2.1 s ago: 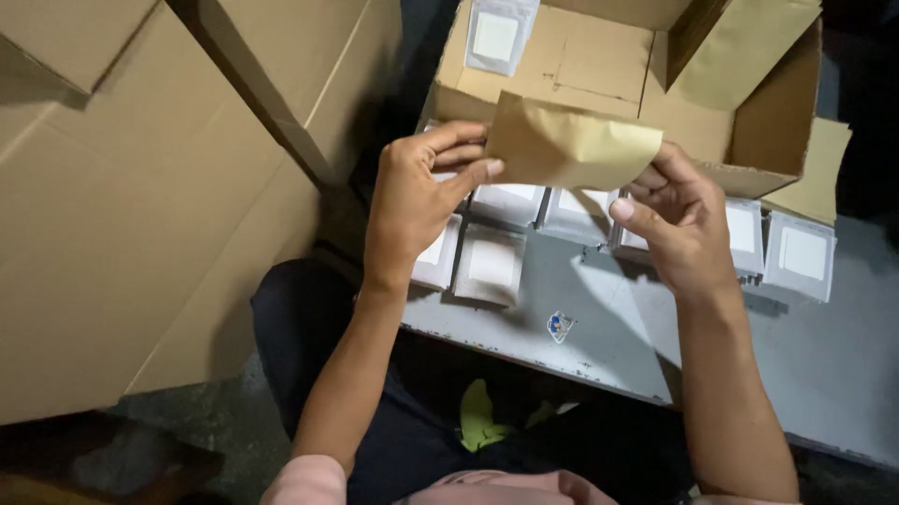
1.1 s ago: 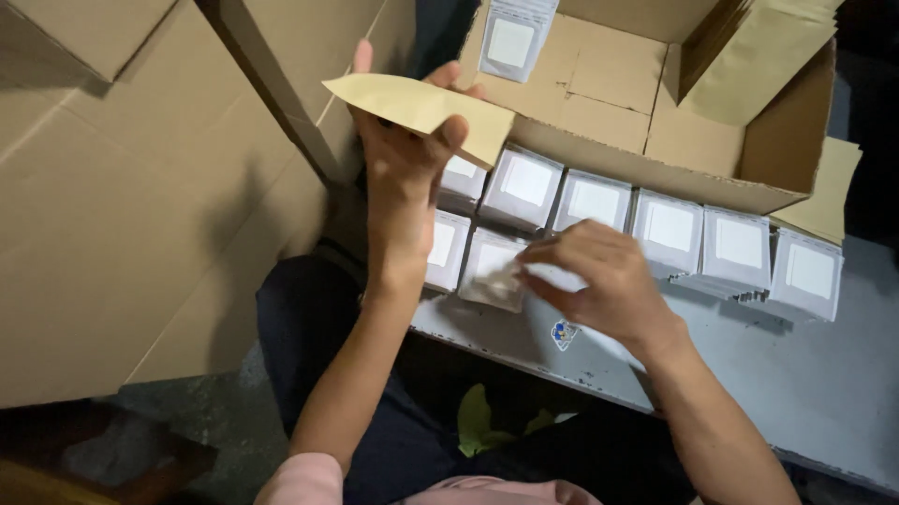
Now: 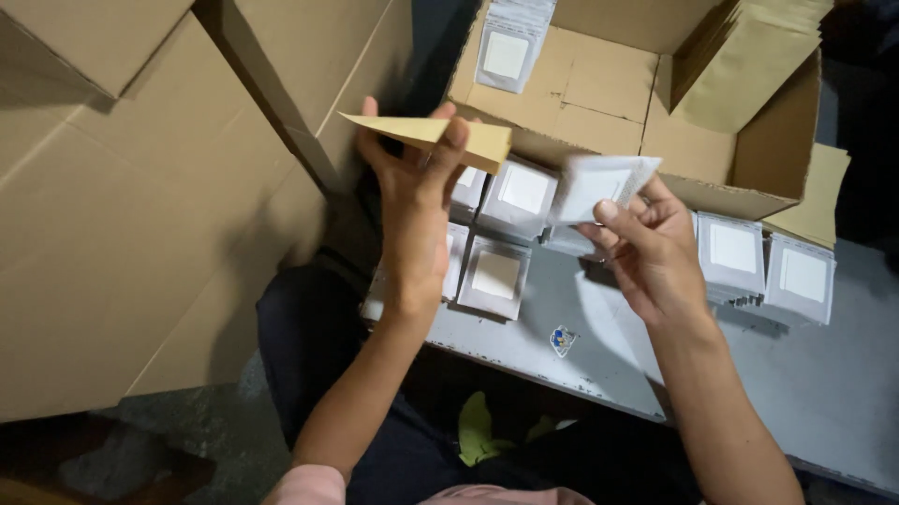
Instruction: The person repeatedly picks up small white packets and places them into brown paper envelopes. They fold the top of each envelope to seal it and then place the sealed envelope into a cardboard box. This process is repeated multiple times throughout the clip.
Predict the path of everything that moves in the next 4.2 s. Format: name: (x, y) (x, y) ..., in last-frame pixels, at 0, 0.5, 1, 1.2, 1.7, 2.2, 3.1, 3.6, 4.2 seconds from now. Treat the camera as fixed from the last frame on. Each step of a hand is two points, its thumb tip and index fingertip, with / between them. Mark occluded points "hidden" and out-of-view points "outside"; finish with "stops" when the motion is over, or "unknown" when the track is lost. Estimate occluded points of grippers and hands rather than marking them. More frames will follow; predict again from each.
brown paper envelope: (428, 137) (499, 167) (491, 164) (494, 162) (486, 159) (505, 167) (522, 175) (543, 179) (527, 176)
small white packet: (601, 189) (612, 218) (611, 206) (612, 202) (607, 209) (623, 224) (622, 228) (623, 231) (608, 217)
left hand: (455, 133)/(375, 99) (524, 164)/(458, 130) (527, 165)/(443, 124) (523, 163)/(445, 123) (511, 155)/(443, 122) (534, 169)/(464, 127) (559, 170)/(464, 137) (579, 178)/(473, 141) (565, 177)/(458, 138)
right hand: (598, 213)/(609, 165) (601, 213)/(626, 214) (602, 211)/(626, 209) (603, 207)/(629, 207) (600, 213)/(622, 215) (592, 219)/(601, 206) stops

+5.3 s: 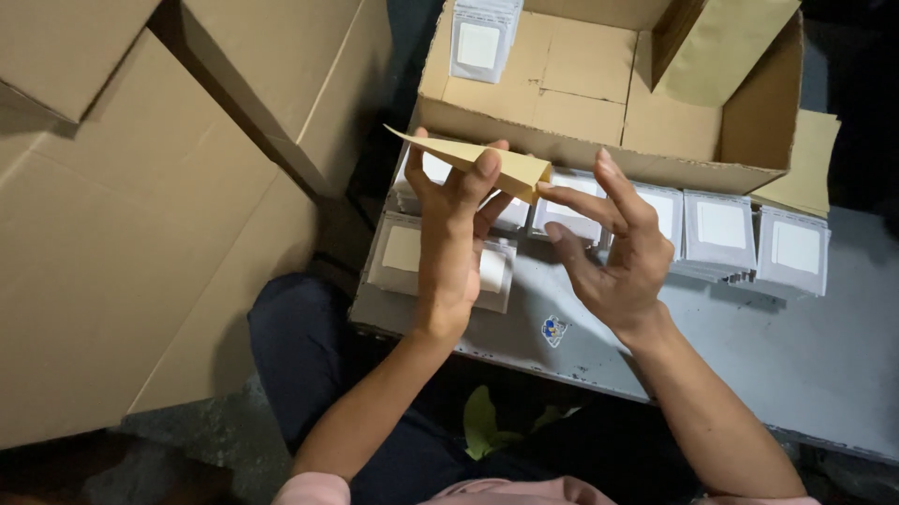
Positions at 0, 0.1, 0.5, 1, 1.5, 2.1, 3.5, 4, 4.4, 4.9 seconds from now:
brown paper envelope: (475, 160) (479, 162) (520, 186) (568, 223) (510, 170) (546, 177) (734, 53) stops
brown paper envelope: (806, 164) (806, 164) (806, 164) (806, 164) (806, 164) (806, 164) (806, 164) (806, 164) (806, 164) (826, 151)
left hand: (492, 158)/(416, 136) (500, 163)/(422, 133) (519, 185)/(471, 150) (563, 192)/(554, 178) (467, 141)/(465, 144) (513, 149)/(504, 148) (707, 40)/(709, 8) (702, 44)/(707, 9) (711, 57)/(720, 25) (630, 118)/(644, 86)
right hand: (551, 219)/(608, 154) (545, 224)/(610, 160) (548, 215)/(565, 195) (591, 193)/(602, 202) (550, 222)/(554, 204) (587, 202)/(594, 172) (794, 46)/(798, 39) (784, 49)/(807, 38) (849, 115)/(878, 89) (799, 174)/(883, 129)

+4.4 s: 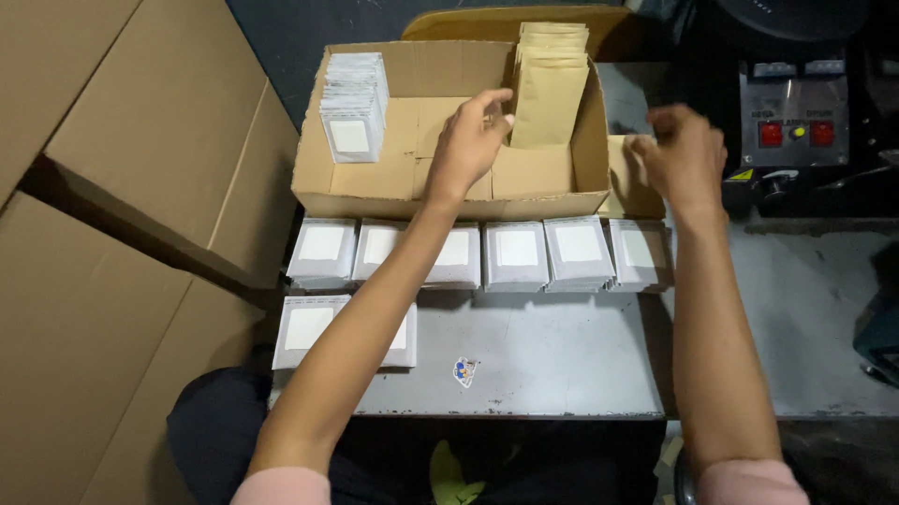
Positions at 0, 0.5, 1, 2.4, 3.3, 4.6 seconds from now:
brown paper envelope: (629, 177) (629, 170) (661, 126) (416, 209) (416, 252) (398, 219)
left hand: (508, 120)/(510, 95) (435, 186)/(442, 158) (427, 207)/(427, 176) (370, 228)/(342, 177) (377, 249)/(368, 233) (303, 230)/(332, 194)
right hand: (635, 140)/(650, 117) (619, 190)/(666, 145) (664, 136)/(685, 116) (479, 199)/(475, 207) (452, 217)/(449, 204) (450, 233)/(459, 229)

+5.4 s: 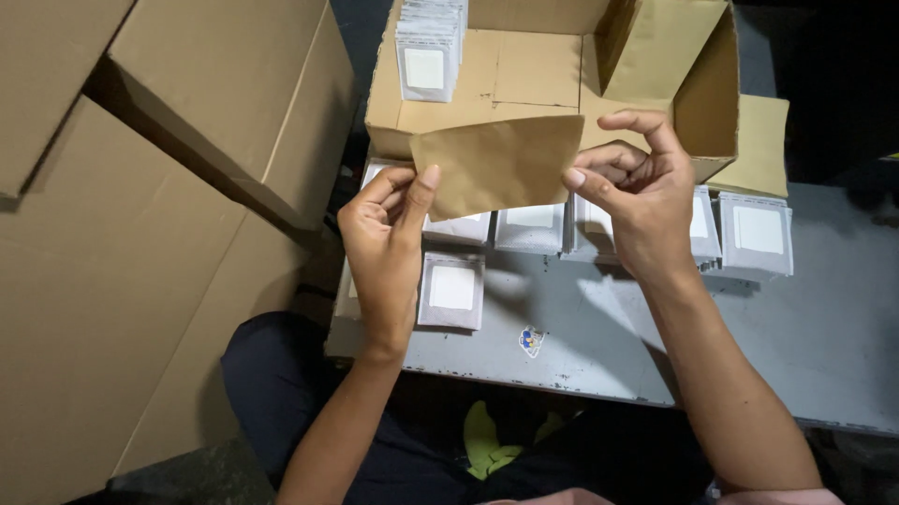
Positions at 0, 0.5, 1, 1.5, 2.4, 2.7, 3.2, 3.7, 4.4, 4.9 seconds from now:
brown paper envelope: (497, 167) (490, 171) (504, 170) (497, 175) (472, 195) (468, 191) (495, 128) (399, 180) (319, 164) (332, 165)
small white packet: (451, 289) (451, 289) (451, 289) (451, 289) (451, 289) (451, 289) (451, 289) (451, 289) (441, 290) (505, 219)
left hand: (432, 172)/(437, 182) (424, 164)/(427, 167) (434, 181)/(434, 175) (422, 180)/(430, 174) (387, 172)/(395, 162) (371, 169)/(380, 152) (365, 180)/(348, 126) (400, 205)/(324, 129) (322, 164)/(270, 122) (321, 158)/(297, 135)
right hand: (568, 172)/(606, 123) (552, 188)/(580, 159) (558, 168)/(561, 170) (569, 174)/(568, 169) (557, 252)/(526, 196) (557, 248)/(522, 181) (546, 232)/(548, 139) (475, 287)/(482, 211) (437, 322)/(422, 303) (519, 206)/(517, 200)

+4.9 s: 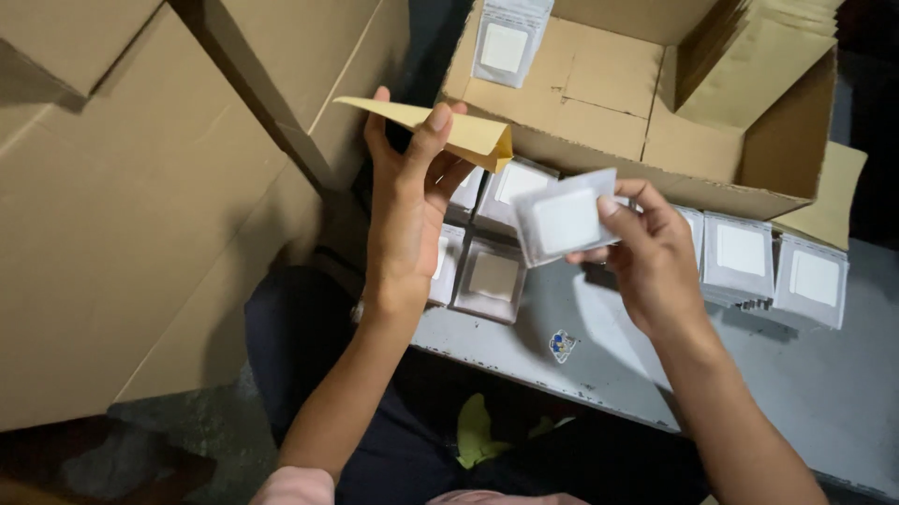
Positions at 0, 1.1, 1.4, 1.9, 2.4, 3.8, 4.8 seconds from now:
brown paper envelope: (428, 126) (498, 171) (516, 179) (533, 185) (621, 182) (619, 198) (820, 64)
small white packet: (566, 217) (621, 215) (623, 218) hidden hidden hidden hidden
left hand: (436, 116)/(389, 89) (518, 166)/(451, 126) (547, 184)/(463, 131) (553, 185)/(478, 138) (575, 197)/(547, 158) (590, 175)/(583, 164) (758, 30)/(779, 11)
right hand: (601, 207)/(597, 200) (598, 215)/(628, 218) (610, 212)/(638, 220) (609, 221)/(614, 205) (655, 199)/(671, 220) (630, 208)/(645, 172) (835, 67)/(843, 73)

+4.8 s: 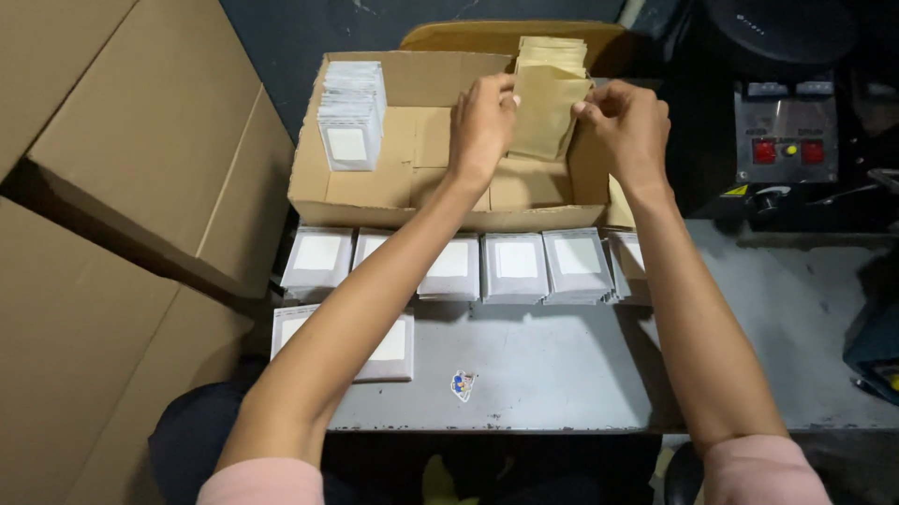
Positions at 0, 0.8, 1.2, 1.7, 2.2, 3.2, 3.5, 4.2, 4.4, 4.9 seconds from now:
brown paper envelope: (618, 205) (618, 205) (618, 205) (631, 183) (646, 178) (480, 214) (471, 232) (461, 237) (467, 236) (459, 226)
left hand: (507, 97)/(518, 80) (506, 125)/(512, 87) (497, 137)/(497, 95) (491, 176)/(484, 136) (517, 207)/(515, 156) (442, 228)/(434, 234) (430, 235)/(417, 252) (417, 254)/(390, 212) (401, 243)/(395, 209) (418, 253)/(410, 251)
right hand: (578, 107)/(584, 110) (576, 111)/(586, 100) (625, 121)/(647, 96) (613, 207)/(652, 173) (665, 184)/(693, 142) (529, 215)/(529, 207) (525, 225)/(530, 210) (519, 229)/(541, 183) (518, 224)/(535, 186) (579, 203)/(505, 233)

